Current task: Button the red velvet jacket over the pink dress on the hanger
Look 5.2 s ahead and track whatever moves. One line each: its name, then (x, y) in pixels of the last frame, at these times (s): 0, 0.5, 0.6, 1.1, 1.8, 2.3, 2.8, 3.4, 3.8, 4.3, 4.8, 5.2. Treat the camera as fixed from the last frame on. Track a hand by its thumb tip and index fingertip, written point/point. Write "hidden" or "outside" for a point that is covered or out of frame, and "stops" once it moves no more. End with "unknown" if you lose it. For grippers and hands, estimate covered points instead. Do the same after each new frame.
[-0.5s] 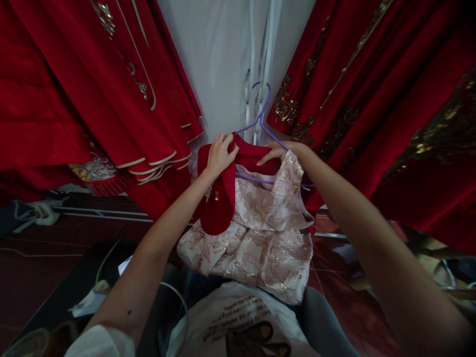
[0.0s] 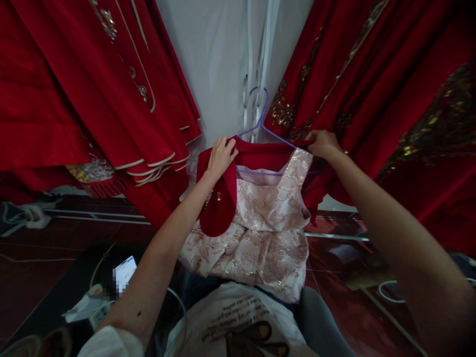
red velvet jacket: (227, 188) (259, 162) (261, 163) (256, 157) (252, 153) (253, 177) (254, 180) (254, 181) (254, 183) (255, 187) stops
pink brocade dress: (253, 231) (253, 232) (254, 232) (250, 230) (250, 252) stops
left hand: (236, 149)/(235, 147) (234, 153)/(233, 151) (233, 154)/(232, 153) (232, 156)/(232, 151) (214, 172)/(211, 171) (251, 168)/(248, 161) (249, 178)/(248, 167) (249, 175)/(250, 173) (250, 176)/(254, 173) (258, 177)/(256, 174) stops
right hand: (309, 148)/(303, 144) (346, 166)/(337, 159) (345, 165)/(338, 159) (286, 161)/(287, 153) (307, 184)/(303, 167) (256, 184)/(257, 169) (260, 184)/(260, 173) (261, 176)/(259, 171) (262, 172)/(257, 166) stops

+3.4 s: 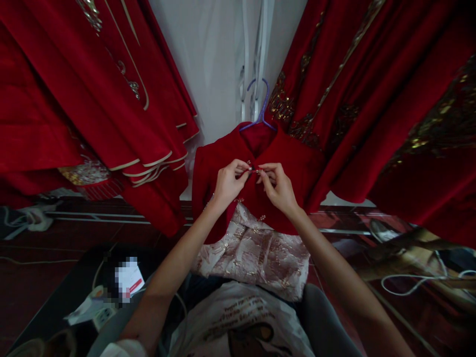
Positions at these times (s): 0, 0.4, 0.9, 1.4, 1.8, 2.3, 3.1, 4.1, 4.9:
left hand: (248, 172)/(250, 169) (250, 173)/(254, 170) (258, 173)/(256, 171) (258, 174)/(256, 171) (257, 173)/(256, 172) (257, 169)/(256, 167) (247, 199)/(243, 187) (253, 190)/(253, 195) (232, 193)/(229, 188)
right hand: (261, 173)/(259, 168) (262, 169)/(257, 162) (262, 170)/(260, 159) (261, 170)/(259, 161) (260, 171)/(259, 160) (259, 168)/(257, 157) (252, 206)/(253, 193) (280, 190)/(277, 188) (257, 198)/(258, 180)

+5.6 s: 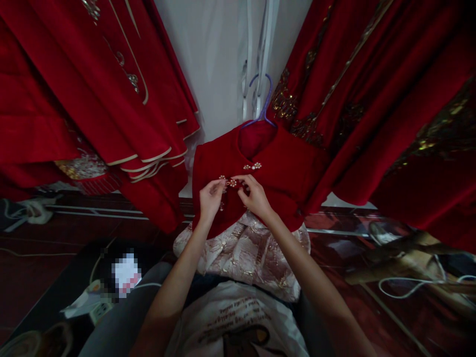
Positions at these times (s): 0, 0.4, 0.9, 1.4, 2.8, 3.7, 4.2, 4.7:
left hand: (224, 182)/(224, 181) (228, 185)/(226, 180) (228, 187)/(227, 183) (225, 209)/(219, 200) (243, 216)/(240, 206) (242, 217)/(242, 212) stops
right hand: (242, 190)/(232, 180) (239, 190)/(231, 179) (236, 184)/(233, 180) (252, 197)/(247, 195) (257, 211)/(254, 204) (263, 223)/(258, 213) (248, 211)/(246, 204) (247, 211)/(245, 204)

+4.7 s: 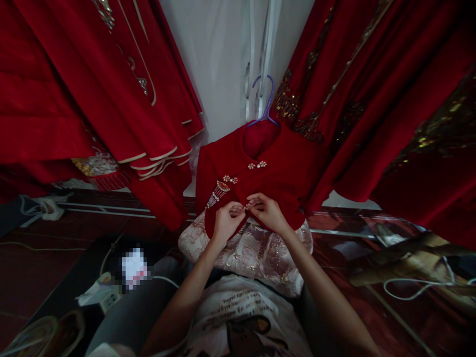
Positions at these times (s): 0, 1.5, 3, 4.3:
left hand: (243, 212)/(243, 207) (243, 212)/(242, 209) (243, 209)/(241, 209) (261, 168)/(260, 163)
right hand: (249, 207)/(247, 200) (249, 210)/(248, 204) (247, 213)/(248, 208) (257, 218)/(251, 217)

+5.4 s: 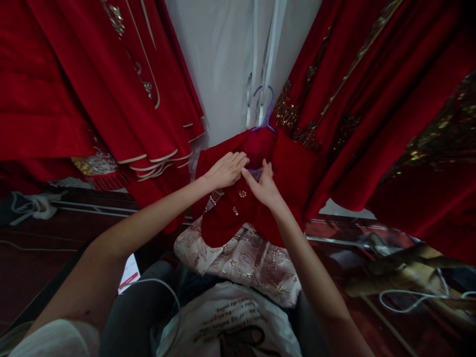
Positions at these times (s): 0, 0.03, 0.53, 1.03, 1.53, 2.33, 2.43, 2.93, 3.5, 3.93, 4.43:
red velvet jacket: (249, 196) (249, 196) (259, 149) (265, 167) (203, 210) stops
pink brocade dress: (241, 258) (241, 258) (241, 258) (241, 258) (252, 228) (250, 240) (252, 238) (255, 237) (254, 234) (253, 230) (252, 230)
left hand: (240, 170)/(248, 162) (237, 168)/(246, 157) (199, 148)/(193, 133) (208, 189)/(211, 181) (214, 151)/(214, 157) (238, 177)/(238, 178) (238, 179)/(237, 180) (223, 175)/(223, 176) (238, 179)/(238, 181) (194, 157)/(196, 161) (192, 157)/(195, 158)
right hand: (243, 168)/(262, 158) (245, 169)/(267, 160) (305, 156)/(310, 151) (327, 148)/(319, 160) (315, 154)/(310, 154) (313, 201)/(307, 201) (316, 199)/(310, 200) (343, 189)/(340, 190) (317, 152)/(315, 152) (314, 149)/(312, 151) (311, 149)/(311, 152)

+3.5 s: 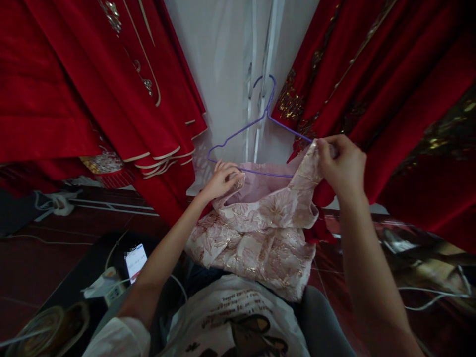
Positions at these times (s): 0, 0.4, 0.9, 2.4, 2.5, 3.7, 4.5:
red velvet jacket: (208, 210) (208, 210) (208, 210) (203, 201) (203, 201) (229, 168) (222, 172)
left hand: (241, 175)/(241, 177) (196, 154)/(199, 158) (194, 154)/(197, 155) (199, 194)/(197, 195) (199, 194)/(197, 194) (251, 119)/(248, 124) (236, 137)/(231, 144)
right hand: (323, 144)/(321, 145) (319, 141)/(318, 144) (317, 141)/(317, 144) (304, 145)/(304, 156) (304, 145)/(305, 156) (305, 147)/(312, 153) unknown

